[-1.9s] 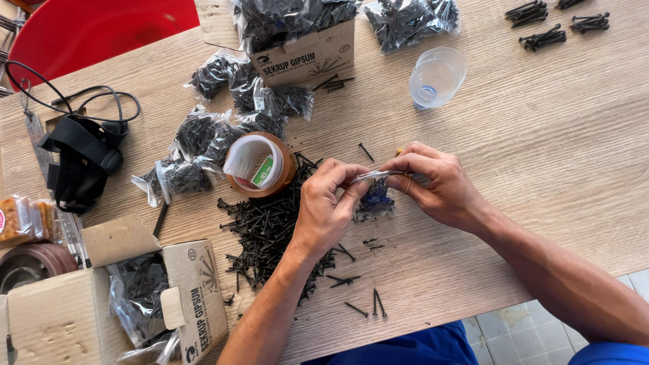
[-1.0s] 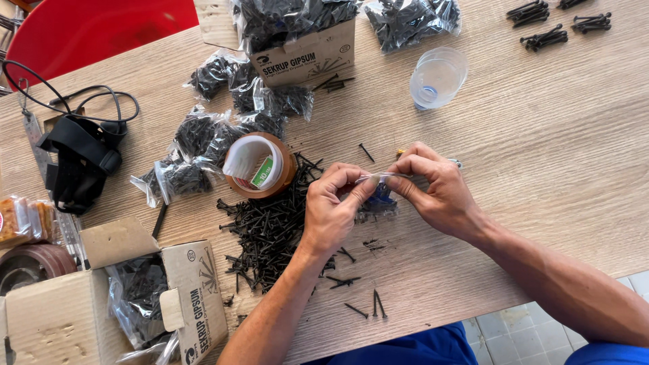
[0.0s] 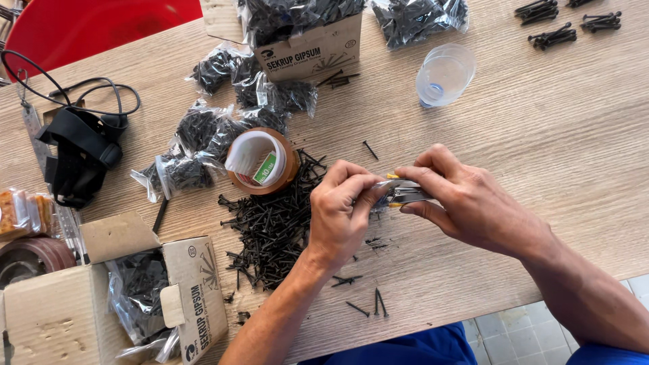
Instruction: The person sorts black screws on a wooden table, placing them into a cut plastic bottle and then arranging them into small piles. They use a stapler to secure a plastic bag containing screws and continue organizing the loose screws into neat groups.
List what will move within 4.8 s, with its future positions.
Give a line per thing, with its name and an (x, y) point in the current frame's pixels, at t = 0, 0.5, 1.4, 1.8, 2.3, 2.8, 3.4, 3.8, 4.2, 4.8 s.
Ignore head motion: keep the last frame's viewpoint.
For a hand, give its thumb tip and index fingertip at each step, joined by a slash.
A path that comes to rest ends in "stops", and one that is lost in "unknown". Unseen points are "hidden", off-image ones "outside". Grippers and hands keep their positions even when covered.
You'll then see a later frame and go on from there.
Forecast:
small plastic bag of black screws: (377, 196) (383, 200) (374, 208) (390, 195) (385, 178) (416, 173) (411, 76) outside outside (426, 21)
silver and yellow stapler: (414, 192) (419, 192) (415, 201) (430, 150) (428, 156) stops
left hand: (382, 184)/(382, 179) (390, 189)/(394, 182) (405, 210)/(396, 188) (393, 188)/(392, 182) (362, 167)/(367, 159) (371, 169)/(374, 152) (454, 86)/(410, 38) outside (430, 18)/(435, 8) (329, 84)/(331, 64)
right hand: (408, 208)/(400, 172) (409, 208)/(407, 179) (412, 209)/(407, 192) (416, 164)/(424, 137) (388, 202)/(386, 168) (424, 177)/(418, 137) (437, 121)/(436, 60) outside outside (442, 37)/(440, 31)

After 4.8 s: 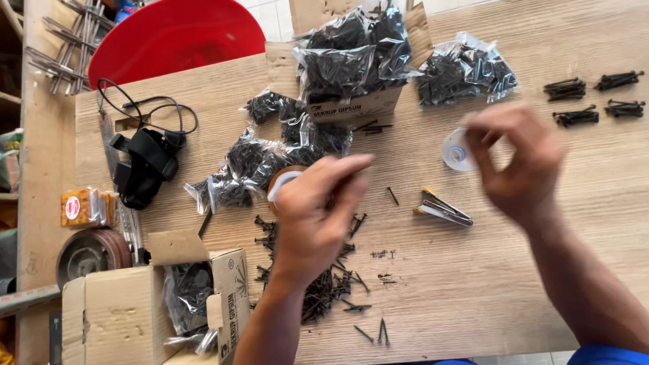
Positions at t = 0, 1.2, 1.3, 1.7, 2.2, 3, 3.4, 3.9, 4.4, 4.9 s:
small bunch of black screws: hidden hidden hidden (362, 234) (386, 248) (406, 248) stops
left hand: (369, 178)/(372, 161) (313, 270)/(298, 236) (309, 265)/(295, 235) (379, 347)/(367, 282) (372, 274)/(371, 246) (391, 280)/(380, 243) (415, 304)/(414, 269) (416, 296)/(405, 270) (400, 271)/(405, 266) (401, 265)/(408, 261)
right hand: (467, 129)/(466, 126) (327, 251)/(314, 231) (334, 246)/(324, 235) (365, 241)/(360, 233) (396, 268)/(387, 257) (421, 248)/(411, 243) (419, 255)/(416, 246) (420, 252)/(422, 245) (424, 250)/(423, 247) (422, 251)/(417, 245)

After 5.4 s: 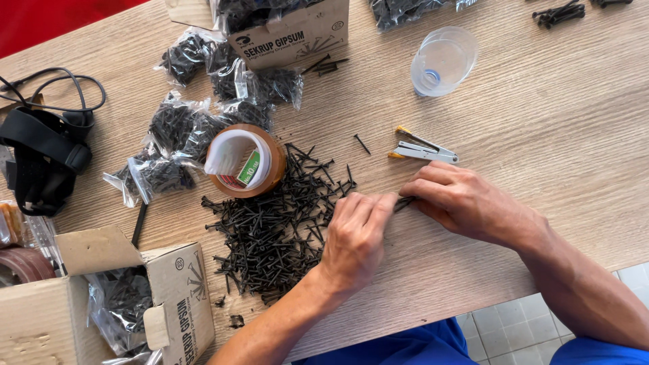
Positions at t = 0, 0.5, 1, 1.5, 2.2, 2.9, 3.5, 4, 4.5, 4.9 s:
left hand: (383, 208)/(396, 196) (381, 212)/(382, 210) (383, 215)/(386, 220) (392, 216)/(396, 215) (395, 215)/(399, 210) (388, 215)/(395, 192) (390, 217)/(394, 211) (390, 214)/(391, 213) (389, 216)/(393, 205) (402, 226)/(408, 211)
right hand: (413, 201)/(408, 197) (409, 208)/(401, 194) (410, 208)/(411, 201) (410, 210)/(413, 200) (409, 213)/(405, 206) (422, 217)/(400, 198) (432, 204)/(398, 192) (420, 208)/(391, 200) (410, 214)/(402, 202) (373, 174)/(365, 152)

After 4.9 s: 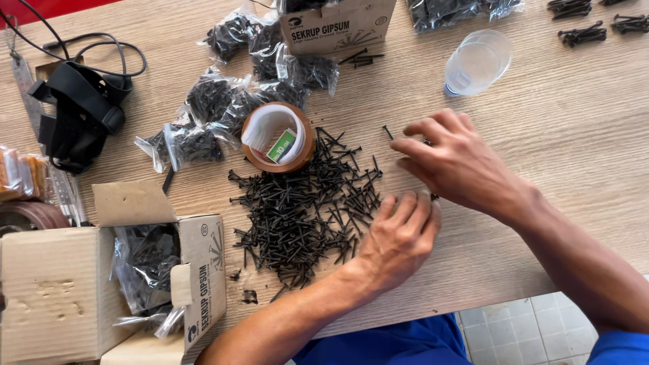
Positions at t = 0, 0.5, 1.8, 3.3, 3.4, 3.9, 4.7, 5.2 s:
small bunch of black screws: (434, 198) (428, 211) (433, 216) (437, 223) (439, 223) (430, 209) (440, 226) (449, 225)
left hand: (426, 218)/(432, 205) (426, 227)/(428, 223) (426, 234)/(433, 222) (431, 237)/(436, 230) (430, 240)/(437, 231) (423, 230)/(436, 216) (431, 230)/(432, 200) (435, 229)/(444, 206)
right hand: (400, 167)/(395, 145) (393, 175)/(398, 173) (420, 171)/(411, 169) (433, 197)/(427, 177) (432, 195)/(431, 184) (436, 214)/(426, 201) (441, 236)/(432, 214) (452, 240)/(446, 206)

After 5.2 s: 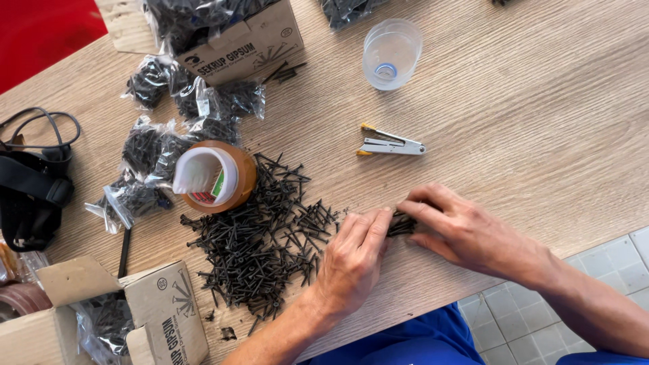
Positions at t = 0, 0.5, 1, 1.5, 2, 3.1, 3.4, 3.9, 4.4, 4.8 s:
small bunch of black screws: (401, 224) (456, 201) (548, 55) (583, 17) (589, 13) (575, 18) stops
small bunch of black screws: hidden hidden hidden hidden hidden hidden hidden (344, 204) (356, 203) (359, 203)
left hand: (385, 232)/(389, 208) (433, 219)/(451, 187) (521, 78)/(543, 38) (560, 48)/outside (555, 50)/outside (520, 169)/(538, 153) (313, 214)/(318, 194) (308, 232)/(314, 218) (340, 224)/(343, 208) (334, 224)/(342, 218)
right hand: (409, 238)/(397, 204) (458, 209)/(452, 200) (550, 72)/(539, 47) (581, 33)/(575, 4) (581, 36)/outside (567, 82)/(578, 51) (367, 225)/(356, 220) (352, 219)/(348, 214) (361, 217)/(341, 188) (360, 190)/(350, 185)

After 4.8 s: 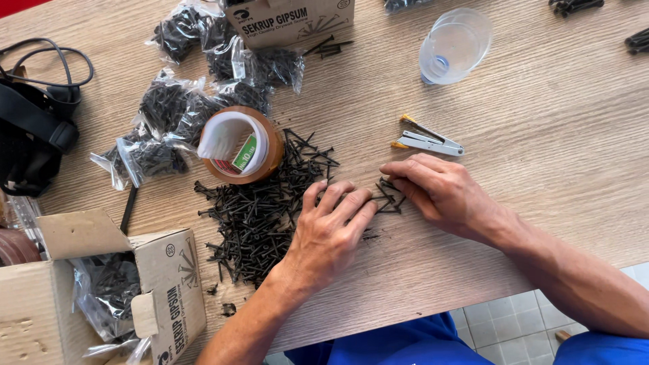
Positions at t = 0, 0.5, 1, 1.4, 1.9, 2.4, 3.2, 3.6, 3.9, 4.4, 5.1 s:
small bunch of black screws: (389, 196) (390, 194) (385, 196) (383, 194) (381, 194) (382, 192) (378, 186) stops
left hand: (363, 213)/(372, 208) (376, 214)/(379, 211) (359, 206)/(368, 203) (356, 203)/(367, 201) (358, 201)/(367, 200) (356, 202)/(365, 201) (368, 217)/(374, 205) (376, 230)/(377, 230) (377, 232)/(381, 234) (374, 231)/(379, 227) (373, 233)/(380, 228)
right hand: (395, 182)/(385, 176) (397, 185)/(387, 177) (391, 191)/(380, 180) (388, 197)/(381, 183) (393, 206)/(385, 203) (388, 200)/(390, 199) (405, 192)/(398, 181) (395, 226)/(397, 220) (371, 184)/(369, 178) (332, 175)/(322, 154) (365, 146)/(373, 143)

